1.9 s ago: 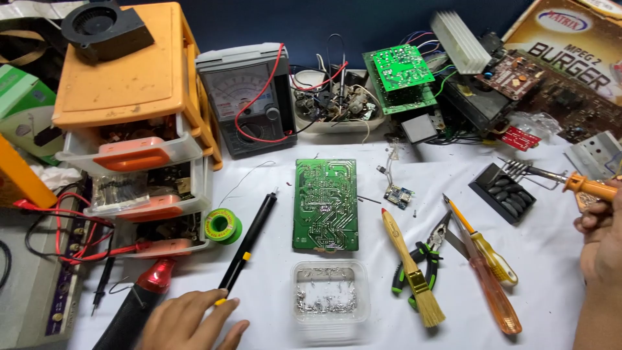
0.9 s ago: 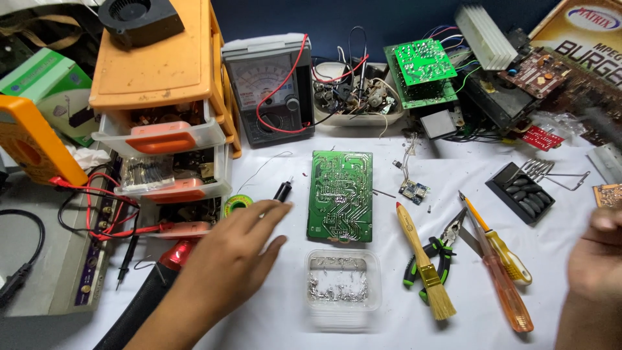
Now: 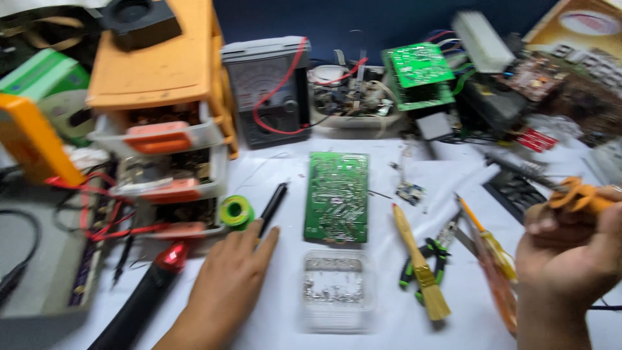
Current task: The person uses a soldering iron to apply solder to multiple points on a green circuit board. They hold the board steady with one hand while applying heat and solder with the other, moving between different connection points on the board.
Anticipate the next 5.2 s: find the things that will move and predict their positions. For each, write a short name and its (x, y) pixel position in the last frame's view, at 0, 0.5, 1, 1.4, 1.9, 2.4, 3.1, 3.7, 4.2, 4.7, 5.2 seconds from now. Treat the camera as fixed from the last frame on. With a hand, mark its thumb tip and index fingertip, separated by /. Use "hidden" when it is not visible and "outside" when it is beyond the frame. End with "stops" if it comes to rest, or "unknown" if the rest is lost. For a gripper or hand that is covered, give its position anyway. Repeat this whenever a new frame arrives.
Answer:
orange soldering iron: (575, 195) outside (585, 192) (551, 205) (526, 173) (521, 191) (560, 187) (542, 191) (535, 195) (519, 200) (508, 199)
green circuit board with brown component side: (337, 196) (337, 196) (337, 196) (337, 196) (337, 196) (340, 196) (347, 222) (347, 232) (340, 158) (336, 187) (333, 186)
thin strand of solder wire: (260, 164) (260, 164) (260, 164) (260, 164) (260, 164) (260, 164) (260, 164) (260, 164) (260, 164) (260, 164) (274, 155)
black and yellow desoldering pump: (265, 219) (255, 228) (251, 247) (257, 232) hidden hidden hidden (244, 263) stops
left hand: (258, 261)/(274, 229) (238, 269)/(257, 234) (237, 213)/(255, 179) (237, 268)/(267, 227) (315, 229)/(316, 191) (322, 193)/(306, 153) (323, 246)/(336, 238) (327, 262)/(336, 254) (311, 161)/(313, 145) (316, 178)/(310, 174) (249, 172)/(259, 170)
right hand: (616, 211)/(593, 211) outside (602, 212)/(585, 218) (579, 211)/(566, 206) (557, 172)/(540, 174) (550, 198)/(536, 192) (588, 200)/(572, 193) (571, 201)/(553, 192) (566, 206)/(551, 198) (546, 208)/(534, 203) (534, 207)/(524, 201)

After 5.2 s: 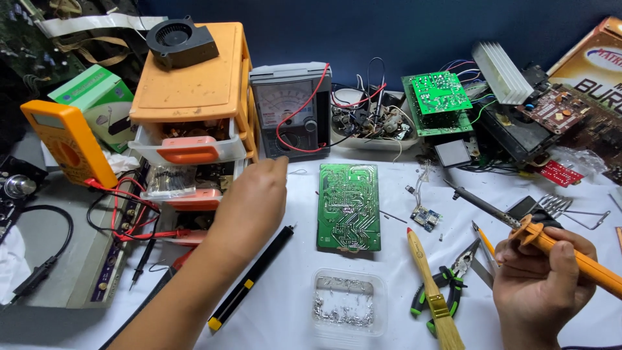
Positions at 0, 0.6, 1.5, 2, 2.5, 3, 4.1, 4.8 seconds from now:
orange soldering iron: (531, 233) (529, 233) outside (521, 175) (458, 194) (446, 210) (428, 212) (422, 215)
thin strand of solder wire: (294, 172) (312, 182) (341, 196) (348, 192) (355, 188) (362, 184) (358, 193) (358, 194)
left hand: (269, 186)/(279, 186) (285, 187)/(292, 189) (325, 191)/(322, 197) (328, 195)/(328, 196) (337, 190)/(334, 190) (345, 186)/(338, 190) stops
right hand: (558, 243)/(547, 236) (556, 241)/(545, 234) outside/(618, 165) (551, 174)/(540, 176) (477, 191)/(467, 193) (464, 207)/(454, 207) (448, 209)/(438, 208) (438, 215)/(431, 212)

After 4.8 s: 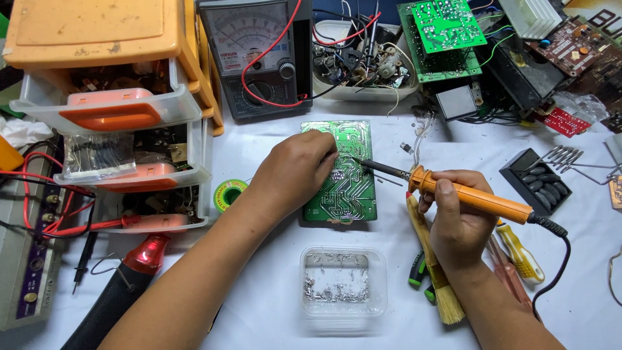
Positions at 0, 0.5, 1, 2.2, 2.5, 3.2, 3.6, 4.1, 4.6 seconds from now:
left hand: (330, 154)/(331, 156) (330, 154)/(333, 155) (330, 151)/(334, 150) (319, 140)/(321, 139) (319, 141)/(320, 141) (319, 142)/(321, 143) (321, 145)/(314, 144) (322, 147)/(315, 145) (322, 158)/(318, 156)
right hand: (446, 182)/(436, 176) (444, 182)/(434, 177) (445, 182)/(433, 177) (448, 183)/(438, 177) (445, 184)/(435, 179) (444, 184)/(435, 179) (445, 184)/(438, 183) (448, 185)/(442, 182) (456, 185)/(449, 183)

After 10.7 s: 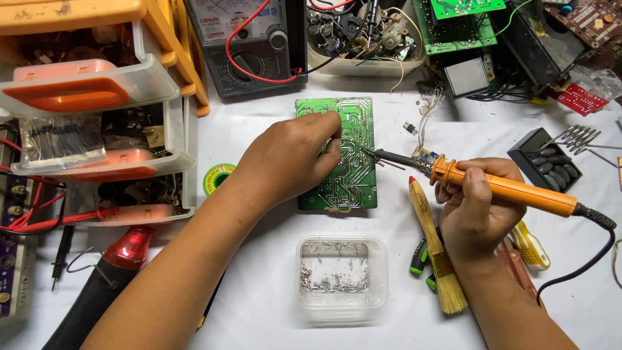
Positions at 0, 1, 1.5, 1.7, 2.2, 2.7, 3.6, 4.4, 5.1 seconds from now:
orange soldering iron: (447, 172) (463, 171) (473, 156) (464, 159) (456, 164) (449, 167) stops
left hand: (332, 145)/(325, 142) (334, 139)/(328, 133) (327, 136)/(325, 139) (338, 126)/(332, 127) (336, 131)/(334, 130) (335, 134)/(333, 136) stops
right hand: (474, 170)/(465, 170) (490, 169)/(478, 169) (500, 152)/(482, 150) (492, 154)/(474, 152) (484, 160)/(466, 156) (479, 163)/(462, 161) stops

